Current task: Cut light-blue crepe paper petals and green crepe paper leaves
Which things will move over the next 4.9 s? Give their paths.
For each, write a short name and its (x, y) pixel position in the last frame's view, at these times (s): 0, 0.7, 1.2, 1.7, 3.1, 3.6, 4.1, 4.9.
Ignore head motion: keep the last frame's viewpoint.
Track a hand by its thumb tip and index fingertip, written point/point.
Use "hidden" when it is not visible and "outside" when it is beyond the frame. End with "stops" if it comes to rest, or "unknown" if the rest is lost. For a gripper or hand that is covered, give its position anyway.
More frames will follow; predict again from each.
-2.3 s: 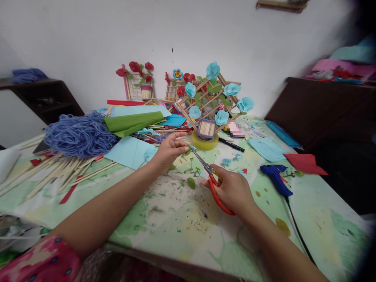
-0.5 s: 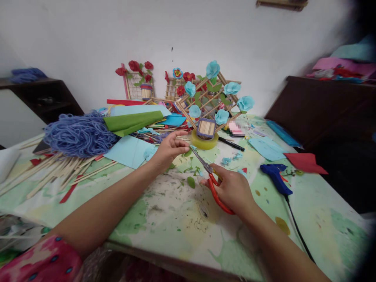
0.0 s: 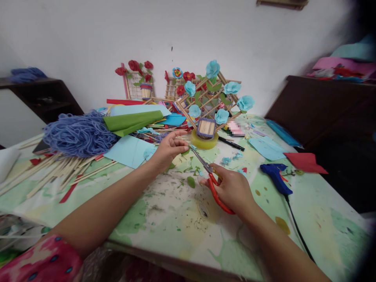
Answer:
red-handled scissors: (210, 172) (211, 172) (210, 172) (211, 172) (226, 167) (224, 168) (220, 170) (216, 169)
small green crepe paper piece: (189, 149) (188, 149) (188, 149) (191, 148) (209, 174) (208, 174) (208, 175) (195, 155)
left hand: (190, 148)/(186, 134) (190, 148)/(186, 134) (190, 148)/(187, 134) (191, 149)/(188, 135) (208, 175)/(206, 155) (208, 169)/(205, 157) (208, 176)/(206, 158) (197, 156)/(193, 142)
right hand: (208, 178)/(209, 167) (208, 178)/(209, 167) (207, 179)/(209, 166) (207, 178)/(209, 168) (217, 174)/(215, 160) (214, 174)/(214, 161) (211, 177)/(210, 164) (211, 176)/(214, 163)

